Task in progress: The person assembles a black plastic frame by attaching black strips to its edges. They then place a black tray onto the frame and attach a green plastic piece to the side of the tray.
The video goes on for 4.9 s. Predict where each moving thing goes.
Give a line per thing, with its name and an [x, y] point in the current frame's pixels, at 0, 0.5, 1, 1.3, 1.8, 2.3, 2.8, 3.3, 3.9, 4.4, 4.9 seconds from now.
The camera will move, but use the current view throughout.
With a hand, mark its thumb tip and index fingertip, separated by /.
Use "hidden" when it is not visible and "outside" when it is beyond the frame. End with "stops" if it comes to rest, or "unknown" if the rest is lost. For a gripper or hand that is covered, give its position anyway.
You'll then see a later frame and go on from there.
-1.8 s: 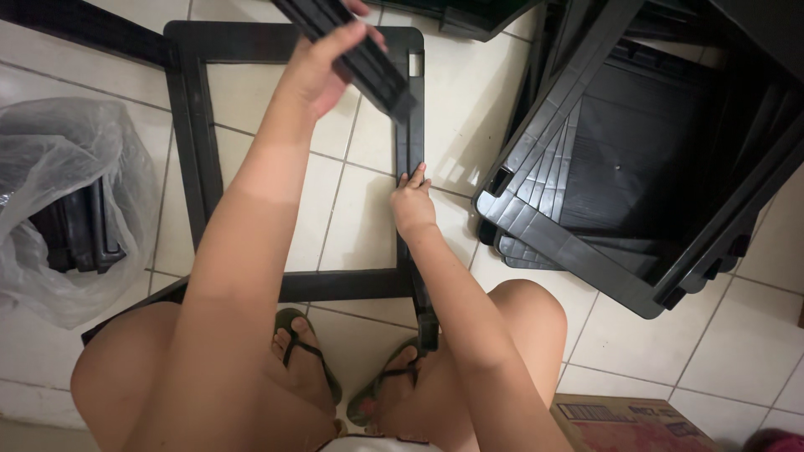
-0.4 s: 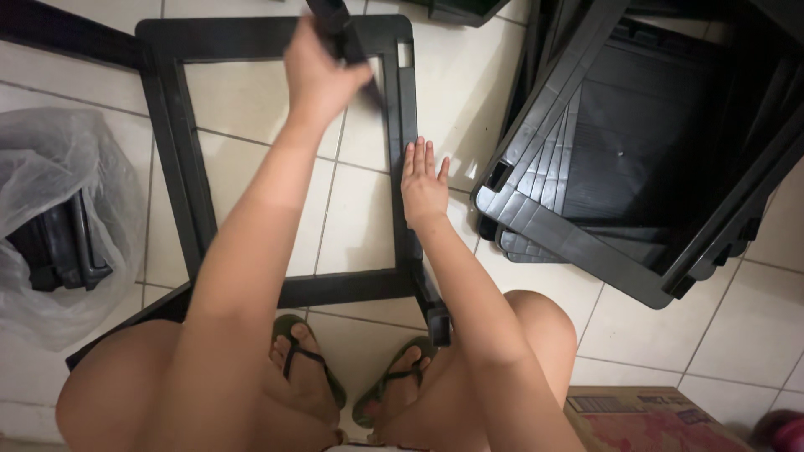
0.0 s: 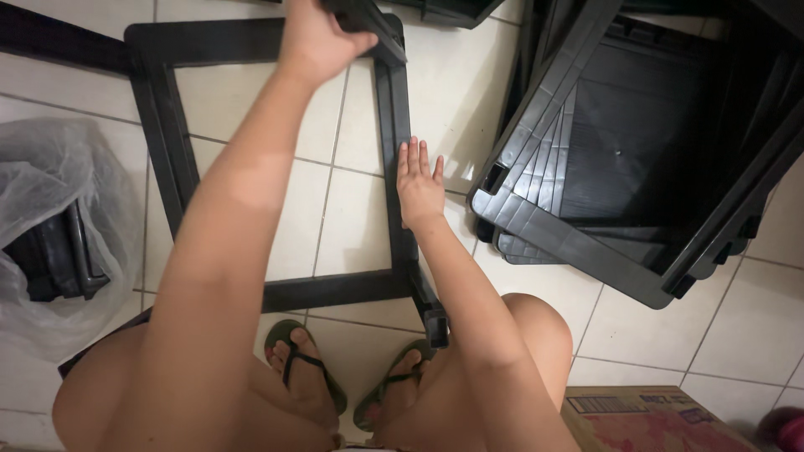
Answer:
black plastic leg strip: [371, 25] [408, 16] [410, 23] [404, 17] [369, 18] outside stops
left hand: [375, 39]/[356, 9] [400, 32]/[394, 3] [392, 48]/outside [388, 48]/outside [382, 71]/outside [178, 278]/[152, 271] [123, 327]/[118, 325] [132, 339]/[133, 332] [133, 333]/[56, 332] [248, 248]/[214, 229] [293, 7]/[278, 3]
right hand: [411, 226]/[407, 144] [402, 221]/[403, 144] [405, 189]/[400, 142] [405, 176]/[400, 142] [398, 206]/[391, 150] [385, 233]/[386, 167] [372, 337]/[378, 271] [355, 282]/[358, 253] [391, 257]/[416, 194] outside outside

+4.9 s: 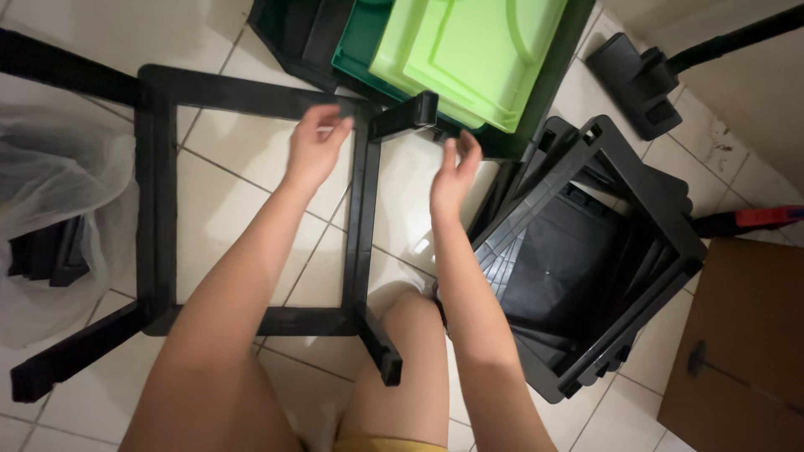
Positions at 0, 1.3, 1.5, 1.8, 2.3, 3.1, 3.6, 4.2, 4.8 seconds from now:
black plastic tray: [314, 35] [314, 35] [314, 35] [314, 35] [314, 35] [314, 35] [314, 35] [314, 35] [442, 55]
light green plastic panel: [452, 56] [535, 82] [520, 84] [485, 59] [455, 75] [570, 288] [593, 268] [654, 230] [654, 230]
light green plastic panel: hidden [625, 89] [604, 90] [579, 56] [700, 55] [730, 301] [698, 331] [706, 322] [706, 322]
light green plastic panel: hidden hidden hidden hidden hidden hidden [556, 362] [549, 318] [549, 318]
teal plastic panel: hidden [496, 91] [486, 95] [442, 82] [417, 166] [483, 362] [523, 359] stops
teal plastic panel: [358, 48] [414, 90] [423, 87] [360, 61] [304, 116] [452, 325] [484, 308] [486, 346] [486, 346]
left hand: [349, 124]/[337, 111] [381, 70]/[383, 76] unknown
right hand: [451, 140]/[474, 129] [528, 112]/[482, 95] [530, 108]/[500, 86] [526, 105]/[498, 88] [474, 229]/[482, 188] [503, 425]/[510, 391] [540, 378]/[532, 370] [497, 324]/[540, 316] [556, 102]/[572, 107]

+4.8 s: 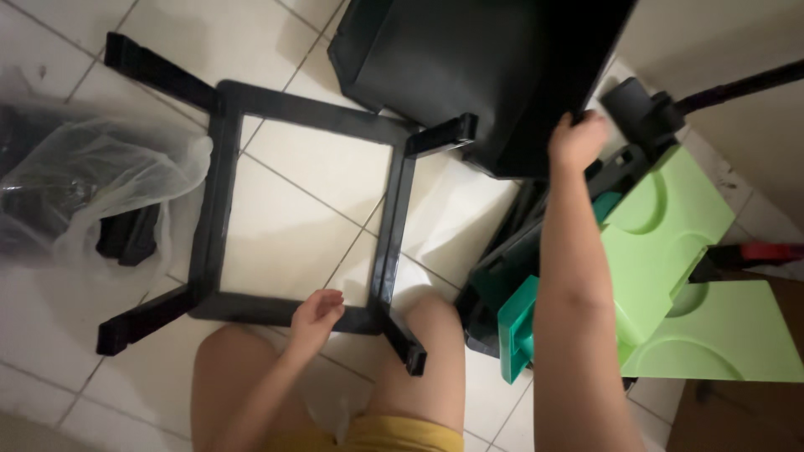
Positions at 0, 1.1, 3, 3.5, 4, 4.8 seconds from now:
right hand: [562, 118]/[575, 122] [555, 143]/[575, 141] [588, 110]/[600, 107] [536, 182]/[559, 163] [501, 121]/[514, 132] [521, 138]/[516, 124]

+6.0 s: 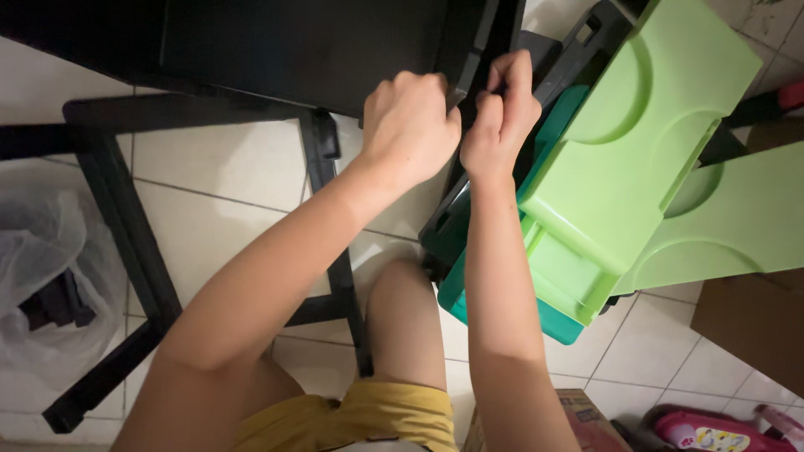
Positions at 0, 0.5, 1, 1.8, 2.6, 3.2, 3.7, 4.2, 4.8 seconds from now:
black plastic tray: [289, 48] outside outside outside [30, 20] outside outside outside [163, 378]
black plastic tray: [509, 31] [536, 2] [537, 82] [569, 75] [326, 249] stops
left hand: [452, 108]/[442, 106] [443, 143]/[435, 138] [411, 151]/[405, 142] [429, 155]/[417, 153] [426, 76]/[391, 102] unknown
right hand: [495, 93]/[497, 85] [482, 130]/[480, 120] [440, 154]/[447, 147] [455, 153]/[460, 144] [480, 120]/[478, 110] [471, 249]/[476, 183] outside/[241, 345] [303, 429]/[295, 337] [315, 348]/[324, 294]

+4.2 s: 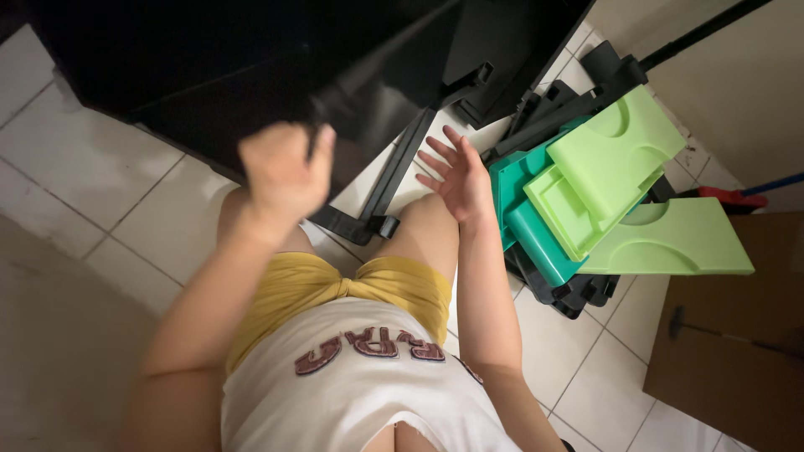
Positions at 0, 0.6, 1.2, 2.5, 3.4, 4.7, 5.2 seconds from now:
black plastic tray: [251, 75] [313, 151] [322, 129] [332, 91] [301, 115] [301, 151] [294, 153]
left hand: [330, 128]/[311, 149] [392, 253]/[386, 238] [367, 258]/[363, 246] [209, 102]/[190, 81] [201, 150]/[176, 132] [204, 199]/[173, 177] [200, 194]/[136, 182]
right hand: [465, 133]/[444, 123] [407, 184]/[428, 151] [385, 210]/[407, 182] [393, 173]/[410, 158] [406, 101]/[408, 81] [406, 179]/[406, 142] [427, 178]/[432, 158]

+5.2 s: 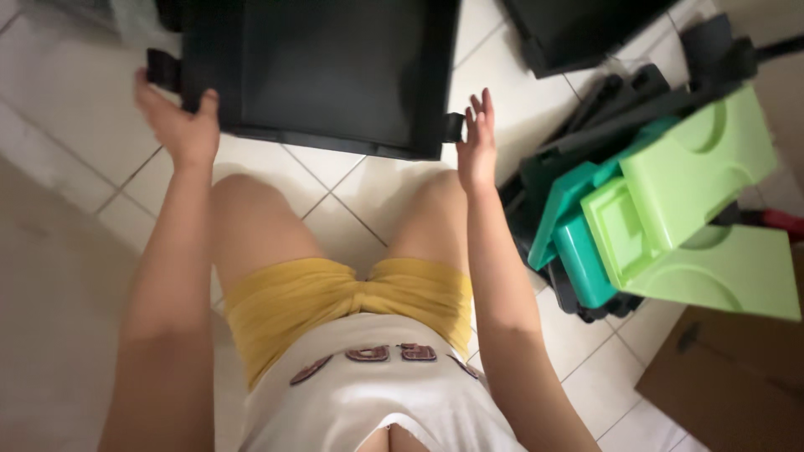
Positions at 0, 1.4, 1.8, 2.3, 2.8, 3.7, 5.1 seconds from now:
black plastic tray: [324, 65] [370, 47] [363, 42] [364, 26] [343, 41] stops
light green plastic panel: [697, 169] [697, 169] [703, 178] [744, 174] [632, 92] [519, 90] [644, 210]
teal plastic panel: [583, 260] [583, 260] [583, 260] [583, 260] [583, 260] [579, 252] [709, 261]
left hand: [214, 97]/[138, 68] [485, 135]/[490, 116] [491, 136]/[498, 112] [513, 134]/[515, 91] [524, 81]/[508, 33] [449, 69]/[434, 30] [549, 179]/[538, 164]
right hand: [481, 114]/[486, 93] [652, 248]/[664, 250] [667, 213]/[654, 225] [672, 231]/[686, 232] [562, 221]/[582, 192] [534, 227]/[561, 220] [742, 384]/[721, 385]

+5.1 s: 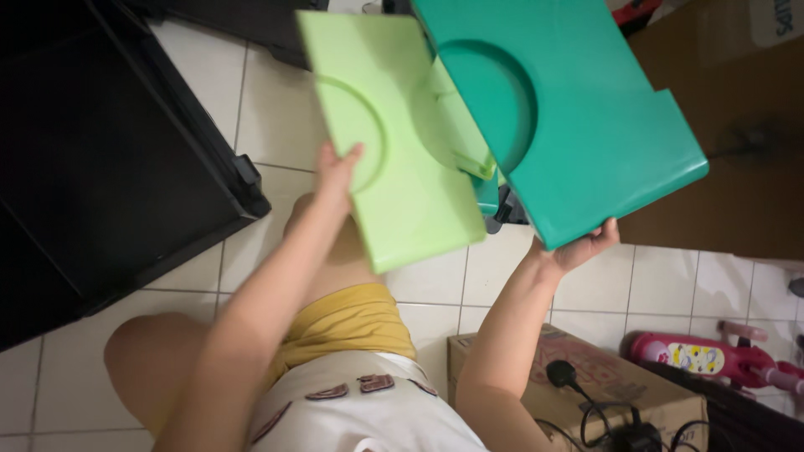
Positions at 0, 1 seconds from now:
light green plastic panel: [392, 138] [377, 95]
teal plastic panel: [559, 113] [256, 182]
left hand: [360, 145]/[349, 136] [99, 246]/outside
right hand: [613, 215]/[597, 227] [398, 233]/[395, 188]

